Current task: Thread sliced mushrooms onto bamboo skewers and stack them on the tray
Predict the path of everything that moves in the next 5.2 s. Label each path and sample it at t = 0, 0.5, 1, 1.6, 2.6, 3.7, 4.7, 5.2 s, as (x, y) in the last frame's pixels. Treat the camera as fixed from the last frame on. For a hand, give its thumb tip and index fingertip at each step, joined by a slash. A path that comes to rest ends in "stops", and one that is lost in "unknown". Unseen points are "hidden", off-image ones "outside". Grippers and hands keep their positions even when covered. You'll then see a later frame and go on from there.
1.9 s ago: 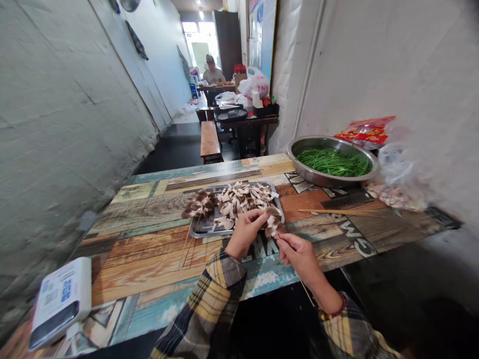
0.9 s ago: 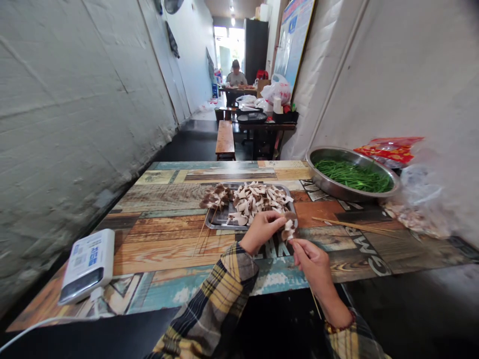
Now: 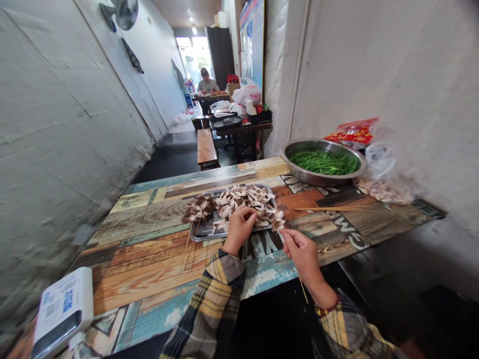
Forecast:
bamboo skewer with mushroom slices: (281, 225) (279, 226) (276, 226) (267, 233) (268, 231) (269, 229) (270, 232) (274, 226)
mushroom slice: (252, 215) (250, 208) (248, 212) (250, 213) (255, 214) (261, 218) (264, 220) hidden
left hand: (259, 214)/(260, 217) (253, 210)/(252, 205) (253, 210)/(251, 211) (251, 210)/(248, 205) (255, 210)/(252, 210) (263, 218)/(262, 219) (267, 216)/(265, 224) (244, 204)/(246, 202)
right hand: (284, 233)/(279, 232) (284, 234)/(278, 234) (280, 236)/(275, 237) (272, 243)/(268, 247) (273, 241)/(269, 245) (275, 240)/(271, 245) (278, 240)/(274, 247) (281, 236)/(276, 239)

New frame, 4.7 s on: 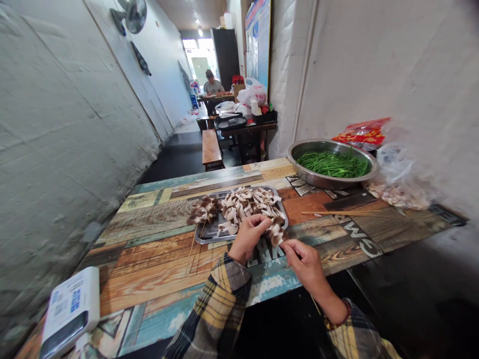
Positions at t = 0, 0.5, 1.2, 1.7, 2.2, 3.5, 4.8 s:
bamboo skewer with mushroom slices: (277, 235) (281, 230) (287, 226) (284, 227) (282, 227) (276, 234) (277, 232)
mushroom slice: hidden hidden hidden (257, 209) (254, 208) (262, 213) (265, 216)
left hand: (274, 220)/(272, 228) (250, 206)/(252, 204) (259, 220)/(264, 215) (257, 213)/(257, 212) (256, 209)/(256, 206) (263, 214)/(261, 211) (265, 216)/(262, 216)
right hand: (285, 245)/(281, 252) (288, 240)/(283, 243) (292, 237)/(287, 238) (289, 238)/(284, 240) (289, 238)/(283, 239) (282, 245)/(278, 251) (283, 245)/(279, 251)

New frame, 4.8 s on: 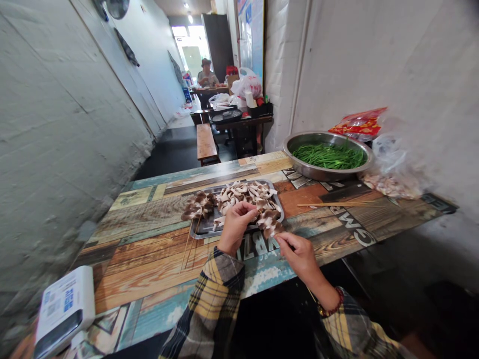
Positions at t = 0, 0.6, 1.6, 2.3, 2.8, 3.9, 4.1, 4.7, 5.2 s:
mushroom slice: (260, 210) (264, 210) (261, 211) (268, 216) hidden hidden hidden hidden hidden
left hand: (259, 211)/(257, 211) (260, 208)/(261, 208) (261, 208)/(263, 214) (268, 212)/(267, 218) (250, 208)/(252, 209) (255, 207)/(253, 208) (254, 207)/(253, 207) (254, 207)/(254, 210) (255, 209)/(254, 214)

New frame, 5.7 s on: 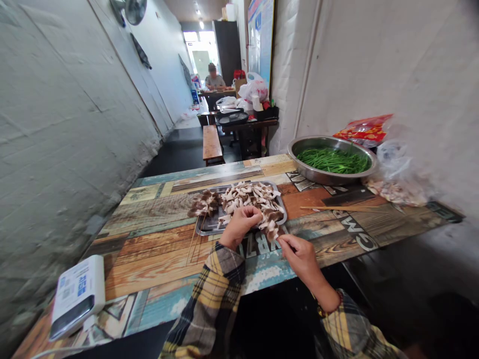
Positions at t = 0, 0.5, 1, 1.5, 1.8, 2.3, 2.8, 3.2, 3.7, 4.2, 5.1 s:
mushroom slice: hidden hidden hidden (240, 202) (257, 202) (261, 205) (262, 208) (266, 211) hidden hidden hidden
left hand: (266, 217)/(262, 221) (238, 199)/(240, 198) (248, 205)/(248, 203) (243, 201)/(245, 201) (258, 200)/(256, 201) (262, 205)/(260, 206) (262, 208)/(260, 209) (267, 211)/(266, 213) (237, 199)/(239, 197) (249, 210)/(248, 212) (252, 204)/(257, 200)

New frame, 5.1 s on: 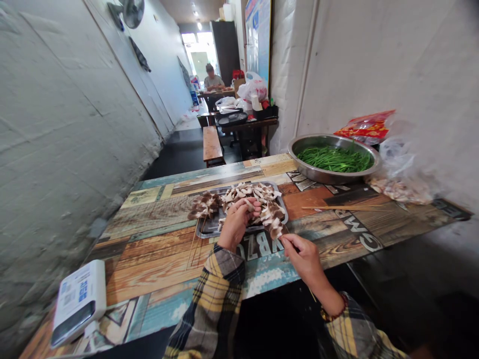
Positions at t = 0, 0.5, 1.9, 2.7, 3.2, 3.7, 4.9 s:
mushroom slice: (251, 205) (255, 206) (254, 204) (260, 208) (260, 209) stops
left hand: (252, 206)/(257, 202) (256, 205)/(258, 207) (257, 206)/(254, 196) (260, 209)/(258, 208) (260, 210)/(257, 211) (263, 213)/(260, 214) (263, 210)/(261, 217)

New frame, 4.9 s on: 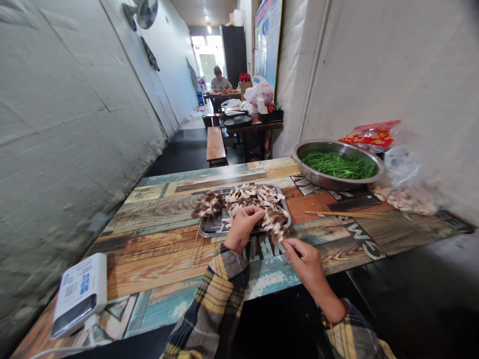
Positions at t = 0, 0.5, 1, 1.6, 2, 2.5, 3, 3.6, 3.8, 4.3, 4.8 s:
bamboo skewer with mushroom slices: (276, 228) (276, 227) (274, 227) (276, 228) (277, 228) (277, 225) (277, 224) (279, 222) (279, 224) (284, 223) (285, 223)
left hand: (268, 212)/(265, 218) (270, 211)/(266, 216) (267, 211)/(263, 215) (271, 213)/(266, 218) (274, 214)/(269, 219) (271, 211)/(268, 214) (270, 211)/(268, 215) (274, 211)/(272, 215) (274, 211)/(273, 215) (242, 196)/(245, 196) (242, 207)/(244, 209)
right hand: (286, 243)/(282, 248) (284, 242)/(281, 249) (284, 242)/(283, 252) (287, 244)/(284, 252) (288, 243)/(285, 252) (285, 240)/(281, 247) (283, 240)/(279, 244) (277, 233)/(280, 240) (278, 234)/(280, 240) (290, 236)/(292, 243) (291, 236)/(292, 243)

